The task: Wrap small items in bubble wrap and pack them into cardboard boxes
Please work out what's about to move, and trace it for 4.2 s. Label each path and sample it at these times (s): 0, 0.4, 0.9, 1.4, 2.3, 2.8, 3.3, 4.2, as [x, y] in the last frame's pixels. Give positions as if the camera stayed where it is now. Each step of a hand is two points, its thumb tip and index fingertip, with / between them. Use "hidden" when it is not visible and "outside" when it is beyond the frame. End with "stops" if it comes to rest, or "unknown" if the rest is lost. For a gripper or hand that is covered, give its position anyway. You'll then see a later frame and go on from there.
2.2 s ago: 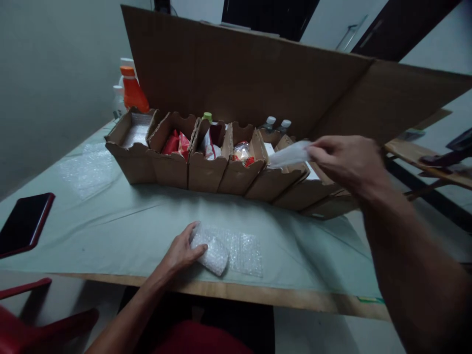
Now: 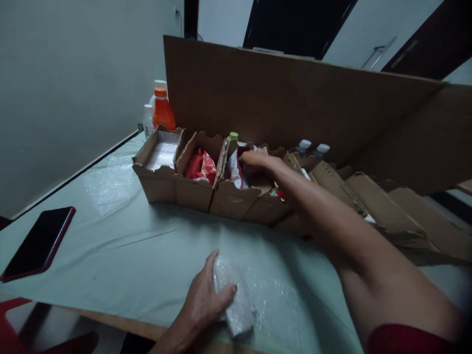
clear bubble wrap sheet: [269, 305] [269, 305] [269, 305] [269, 305] [269, 305] [195, 266] [100, 184] hidden
bubble wrap roll bundle: [233, 297] [235, 298] [243, 298] [239, 291] [263, 306] [183, 273] [81, 181] [122, 174]
left hand: [230, 285]/[216, 251] [231, 282]/[214, 249] [239, 300]/[220, 249] [237, 298]/[220, 249] [250, 298]/[235, 248] [183, 282]/[166, 231] [113, 187]/[80, 181] [127, 181]/[116, 161]

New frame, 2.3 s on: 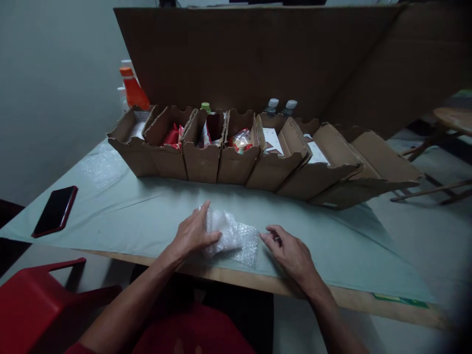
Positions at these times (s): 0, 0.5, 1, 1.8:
clear bubble wrap sheet: [243, 244] [177, 215] [92, 162] hidden
bubble wrap roll bundle: [221, 232] [154, 211] [71, 156] [102, 148]
left hand: [217, 232]/[208, 201] [158, 220]/[144, 188] [102, 164]/[76, 163] [107, 152]/[95, 137]
right hand: [257, 234]/[258, 234] [182, 212]/[180, 215] [89, 150]/[86, 148] [181, 209]/[173, 206]

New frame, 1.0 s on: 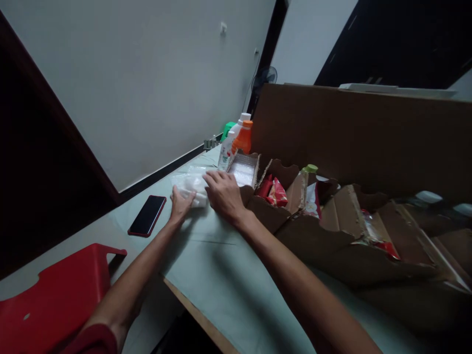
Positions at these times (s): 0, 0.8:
bubble wrap roll bundle: [190, 188] [216, 189]
left hand: [196, 194]/[176, 184] [218, 195]/[214, 178]
right hand: [208, 190]/[203, 185] [256, 282]/[249, 275]

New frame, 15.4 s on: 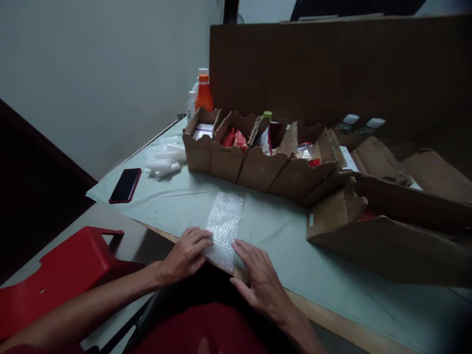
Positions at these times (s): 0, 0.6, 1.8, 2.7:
clear bubble wrap sheet: [223, 228] [226, 216] [227, 229] [276, 262]
left hand: [202, 252]/[215, 247] [209, 229]/[215, 218] [217, 224]/[219, 214] [267, 246]/[261, 230]
right hand: [239, 271]/[231, 245] [230, 245]/[224, 236] [234, 241]/[230, 231] [296, 273]/[289, 269]

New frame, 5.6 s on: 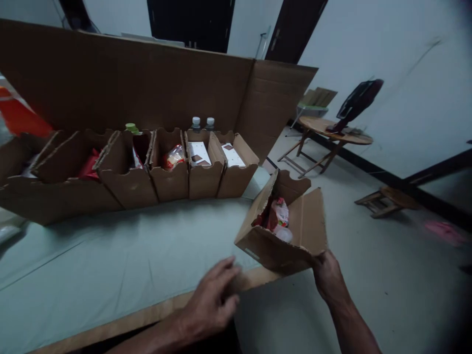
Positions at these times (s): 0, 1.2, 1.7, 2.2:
cardboard box with red snack packets: [284, 226] [270, 165] [262, 155] [262, 155]
cardboard box with white carton: [236, 165] [236, 165] [231, 159] [259, 214]
left hand: [232, 298]/[241, 265] [201, 252]/[210, 242] [199, 247]/[207, 238] [192, 239]/[197, 229]
right hand: [298, 254]/[297, 239] [266, 189]/[264, 184] [247, 178]/[244, 166] [294, 254]/[288, 248]

